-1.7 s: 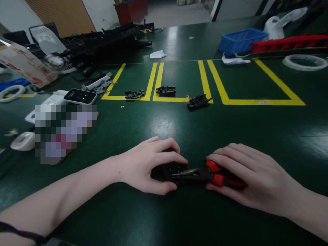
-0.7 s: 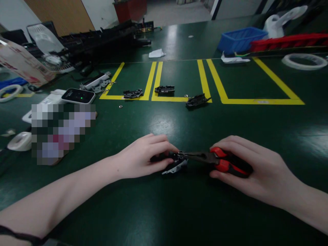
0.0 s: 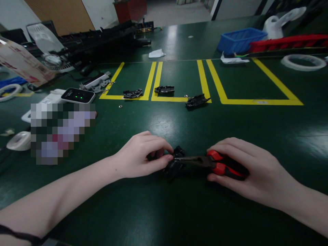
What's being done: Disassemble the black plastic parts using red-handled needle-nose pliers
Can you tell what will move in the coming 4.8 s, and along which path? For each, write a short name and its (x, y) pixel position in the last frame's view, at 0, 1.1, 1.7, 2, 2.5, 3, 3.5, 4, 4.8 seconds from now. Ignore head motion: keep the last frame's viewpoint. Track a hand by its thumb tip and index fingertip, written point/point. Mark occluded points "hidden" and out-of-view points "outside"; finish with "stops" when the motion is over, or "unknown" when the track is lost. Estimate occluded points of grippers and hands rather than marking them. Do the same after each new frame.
red-handled needle-nose pliers: (211, 163) (214, 163) (212, 165) (213, 164) (211, 165) (215, 165) (211, 166) (208, 170) (208, 172)
black plastic part: (170, 163) (173, 169) (171, 167) (171, 167) (170, 166) (169, 159) (165, 164) stops
left hand: (170, 155)/(172, 155) (179, 182)/(173, 160) (179, 180)/(172, 160) (179, 180)/(172, 160) (176, 174)/(170, 157) (173, 166)/(172, 152) (172, 172)/(167, 157) (171, 175)/(171, 159) (174, 174)/(175, 156)
right hand: (210, 176)/(208, 155) (212, 176)/(211, 156) (211, 177)/(208, 154) (210, 174)/(207, 151) (211, 174)/(207, 149) (214, 173)/(208, 146) (211, 175)/(204, 150) (211, 179)/(202, 155) (209, 181)/(205, 160)

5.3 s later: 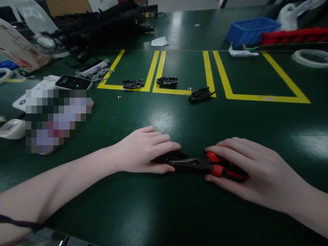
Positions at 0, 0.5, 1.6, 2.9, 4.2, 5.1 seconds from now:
red-handled needle-nose pliers: (210, 165) (211, 165) (212, 161) (213, 163) (233, 146) (275, 131)
left hand: (175, 167)/(179, 148) (175, 168)/(180, 147) (182, 172)/(171, 151) (183, 170)/(169, 151) (176, 168)/(169, 151) (239, 196)/(229, 195)
right hand: (209, 173)/(206, 152) (211, 176)/(208, 154) (210, 173)/(206, 149) (211, 175)/(209, 152) (222, 159)/(222, 140) (249, 141)/(254, 124)

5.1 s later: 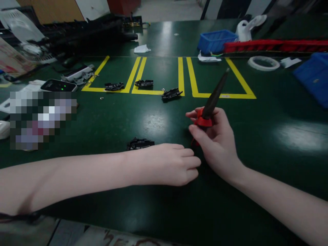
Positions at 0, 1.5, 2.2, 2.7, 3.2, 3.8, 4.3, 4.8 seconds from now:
red-handled needle-nose pliers: (206, 116) (190, 125) (205, 128) (205, 140) (201, 135) (176, 150) (174, 143) (174, 144)
left hand: (191, 169)/(187, 171) (173, 135)/(181, 123) (185, 136)/(189, 131) (168, 140)/(177, 132) (142, 166)/(150, 138) (143, 154)/(146, 141) (144, 155)/(150, 142) (146, 156)/(149, 142)
right hand: (192, 124)/(196, 112) (181, 133)/(181, 118) (184, 132)/(178, 117) (196, 153)/(177, 143) (185, 139)/(181, 130) (171, 160)/(175, 135) (177, 146)/(176, 131) (180, 137)/(177, 132)

